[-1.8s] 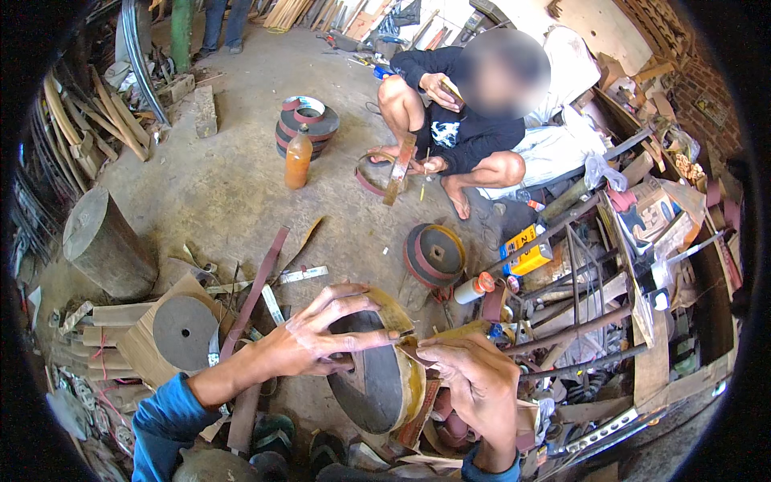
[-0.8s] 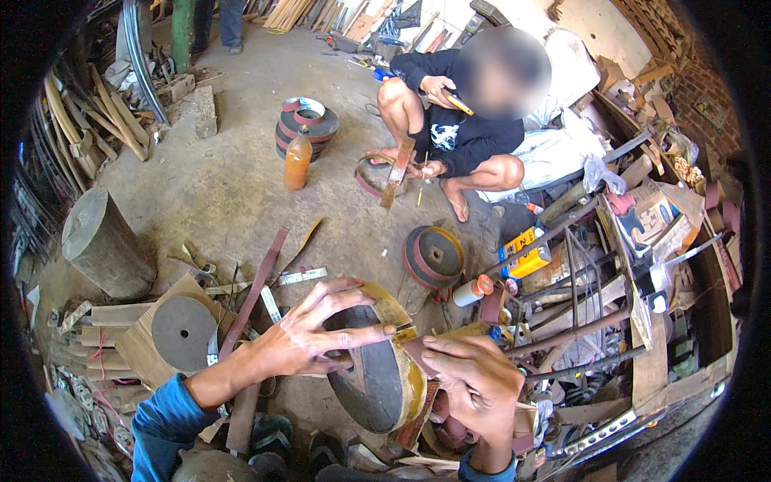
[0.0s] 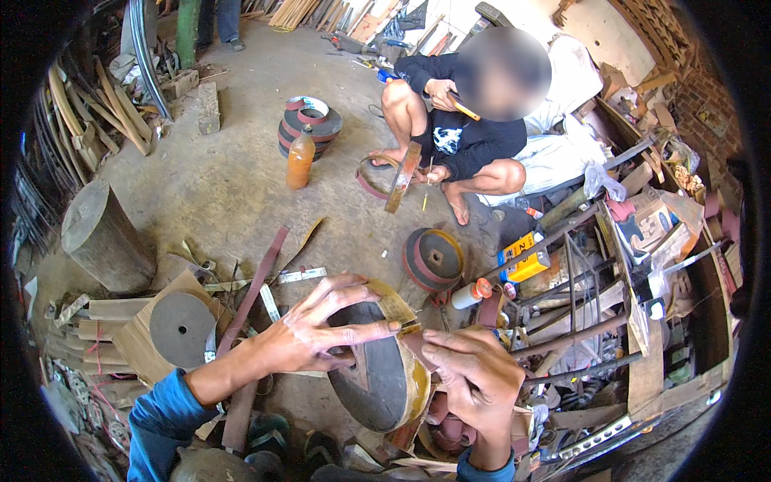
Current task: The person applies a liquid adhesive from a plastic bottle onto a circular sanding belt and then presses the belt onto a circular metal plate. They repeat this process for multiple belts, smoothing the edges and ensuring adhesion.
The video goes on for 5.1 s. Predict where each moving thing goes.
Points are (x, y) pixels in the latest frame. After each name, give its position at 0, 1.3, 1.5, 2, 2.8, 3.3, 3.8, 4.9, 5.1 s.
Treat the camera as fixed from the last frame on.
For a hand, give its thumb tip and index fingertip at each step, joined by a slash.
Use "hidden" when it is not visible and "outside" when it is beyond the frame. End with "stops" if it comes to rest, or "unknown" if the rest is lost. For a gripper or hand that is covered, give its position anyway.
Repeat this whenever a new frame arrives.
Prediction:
thick dark grey wheel with yellow rim: (377, 358) (382, 384) (377, 391) (376, 394) (377, 389) (379, 377) (375, 341) (383, 365) (384, 362)
small maroon sandpaper piece: (417, 348) (411, 325) (410, 337) (423, 344) (416, 335) (423, 377) (421, 384) (428, 335) (429, 357)
left hand: (350, 363)/(396, 333) (352, 377)/(390, 319) (351, 380)/(387, 316) (350, 384)/(389, 314) (349, 378)/(391, 305) (351, 368)/(387, 292) (347, 340)/(358, 251) (357, 363)/(380, 276) (358, 362)/(377, 268)
right hand: (430, 365)/(426, 346) (439, 337)/(426, 318) (438, 347)/(424, 333) (447, 350)/(434, 340) (444, 349)/(434, 329) (450, 390)/(438, 380) (422, 411)/(427, 409) (459, 338)/(448, 333) (455, 365)/(445, 364)

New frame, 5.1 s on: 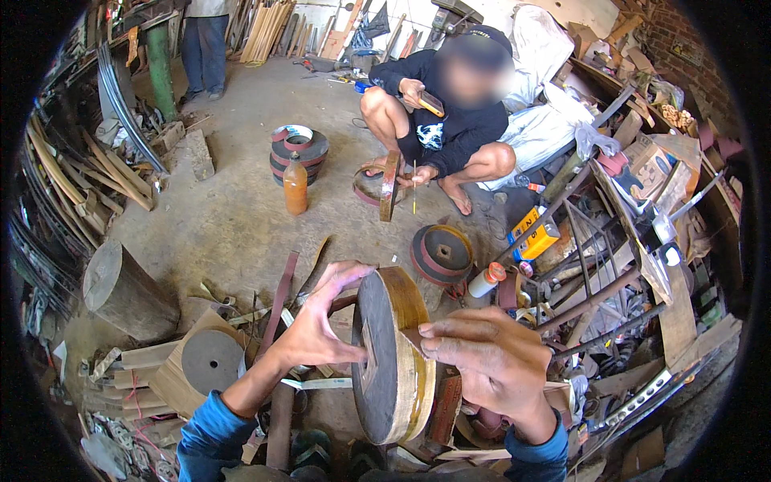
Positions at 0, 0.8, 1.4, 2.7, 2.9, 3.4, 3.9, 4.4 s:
thick dark grey wheel with yellow rim: (393, 357) (394, 358) (382, 335) (378, 327) (378, 327) (367, 345) (381, 381) (382, 371)
small maroon sandpaper piece: (416, 341) (412, 317) (427, 359) (403, 360) (403, 365) (454, 369) (401, 301) (393, 370)
left hand: (369, 360)/(371, 271) (373, 364)/(375, 271) (362, 338)/(349, 254) (359, 331)/(342, 281) (357, 330)/(340, 285) (355, 347)/(342, 294) (362, 381)/(368, 308) (362, 372)/(363, 302)
right hand: (445, 346)/(429, 344) (439, 320)/(427, 313) (439, 394)/(438, 373) (413, 382)/(409, 374) (406, 379)/(405, 377) (459, 388)/(461, 371) (416, 303)/(410, 290) (418, 371)/(406, 365)

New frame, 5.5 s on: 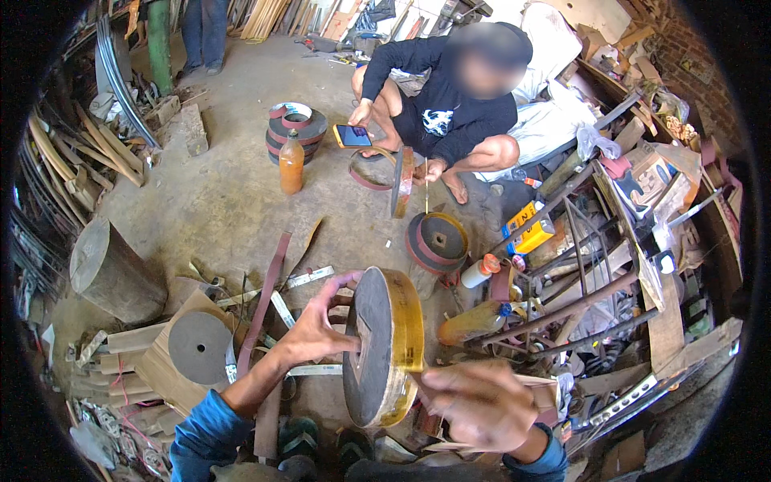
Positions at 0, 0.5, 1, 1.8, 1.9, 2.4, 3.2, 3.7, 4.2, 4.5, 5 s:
thick dark grey wheel with yellow rim: (383, 346) (379, 324) (368, 300) (385, 336) (385, 335) (386, 327) (380, 325) (366, 320) (366, 319) (369, 326) (377, 331)
small maroon sandpaper piece: (423, 388) (415, 353) (404, 356) (424, 238) (411, 250) (414, 286) (397, 345) (384, 363) (375, 378) (381, 352) (393, 294)
left hand: (362, 351)/(361, 277) (357, 327)/(347, 269) (349, 304)/(333, 267) (366, 337)/(359, 283) (366, 337)/(358, 282) (366, 329)/(356, 278) (360, 328)/(350, 279) (350, 324)/(338, 297) (351, 319)/(341, 306) (354, 328)/(348, 310) (361, 333)/(354, 315)
right hand: (431, 408)/(431, 392) (425, 376)/(421, 364) (410, 381)/(398, 377) (438, 244)/(438, 218) (426, 247)/(428, 214) (430, 286)/(429, 267) (424, 360)/(413, 343) (404, 390)/(390, 381) (393, 403)/(379, 394) (416, 376)/(409, 364) (407, 304)/(407, 284)

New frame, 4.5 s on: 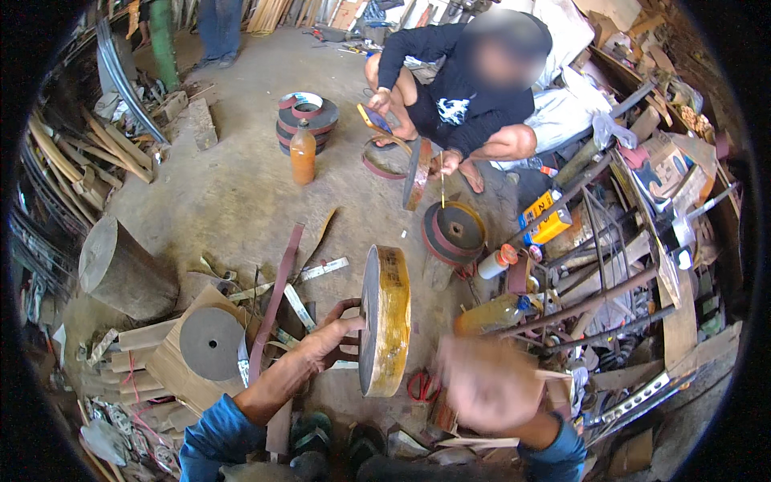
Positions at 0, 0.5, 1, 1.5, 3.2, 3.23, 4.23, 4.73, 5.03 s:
thick dark grey wheel with yellow rim: (384, 321) (393, 326) (391, 318) (384, 294) (376, 282) (375, 281) (317, 301) (318, 320) (303, 336)
small maroon sandpaper piece: (394, 350) (414, 292) (299, 418) (337, 367) (383, 369) (383, 367) (385, 371) (356, 387) (356, 387)
left hand: (370, 323)/(363, 304) (377, 329)/(369, 309) (373, 317)/(363, 302) (363, 298)/(360, 300) (358, 288)/(372, 308) (357, 287)/(372, 308) (315, 309)/(346, 315) (318, 325)/(349, 336) (316, 342)/(348, 358)
right hand: (434, 378)/(427, 365) (426, 301)/(426, 280) (431, 363)/(427, 350) (414, 380)/(403, 370) (423, 367)/(415, 359) (420, 368)/(413, 360) (390, 377)/(391, 372) (358, 394)/(358, 395) (406, 354)/(403, 348)

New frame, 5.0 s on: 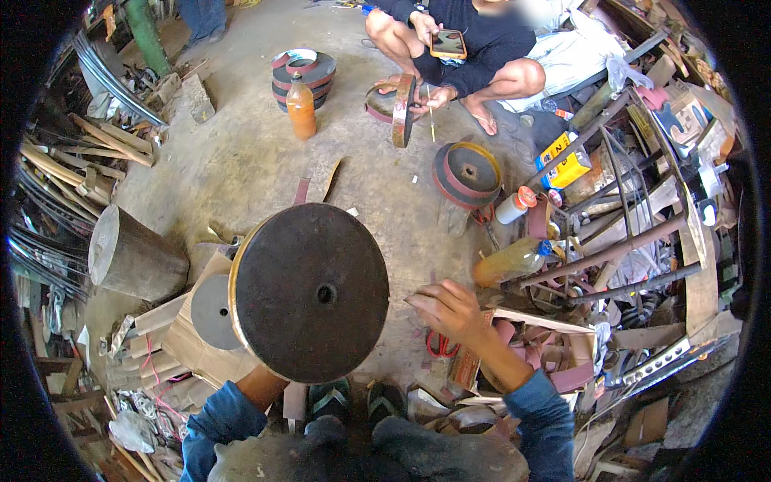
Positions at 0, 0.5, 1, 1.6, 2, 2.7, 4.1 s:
thick dark grey wheel with yellow rim: (310, 293) (335, 313) (346, 339) (390, 261) (384, 271) (330, 245) (396, 358)
small maroon sandpaper piece: (364, 345) (364, 345) (364, 345) (364, 345) (364, 345) (364, 345) (399, 271)
left hand: (324, 299)/(358, 313) (330, 316)/(364, 337) (336, 337)/(370, 366) (339, 326)/(335, 283) (366, 340)/(364, 256) (316, 338)/(307, 240) (365, 402)/(385, 387)
right hand: (419, 307)/(414, 299) (428, 340)/(426, 332) (390, 353)/(364, 339) (385, 311)/(397, 271) (378, 338)/(384, 279) (396, 316)/(397, 311) (420, 271)/(416, 246)

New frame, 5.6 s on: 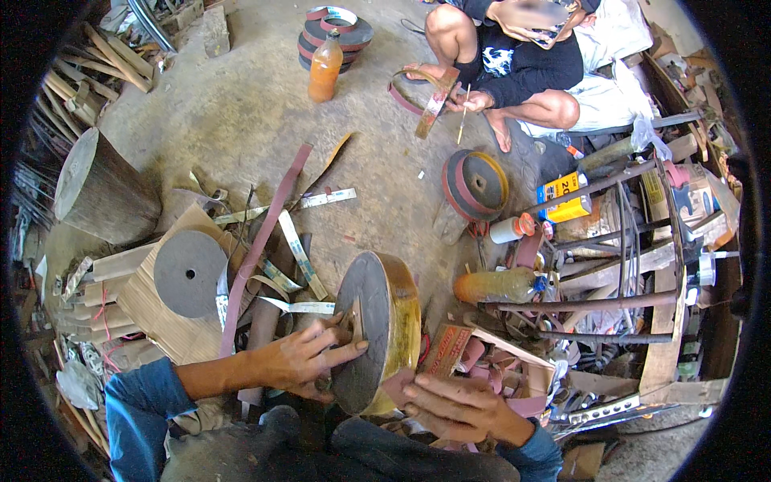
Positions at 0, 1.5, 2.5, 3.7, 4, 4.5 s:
thick dark grey wheel with yellow rim: (376, 334) (384, 340) (375, 315) (391, 331) (390, 321) (386, 313)
small maroon sandpaper piece: (399, 386) (420, 408) (405, 402) (443, 285) (427, 319) (432, 343)
left hand: (330, 405)/(361, 345) (329, 400)/(369, 359) (341, 393)/(358, 297) (351, 409)/(379, 310) (351, 398)/(378, 300) (353, 391)/(372, 285)
right hand: (424, 415)/(413, 407) (428, 418)/(432, 412) (417, 416)/(405, 403) (460, 287)/(458, 276) (442, 342)/(441, 319) (438, 364)/(438, 351)

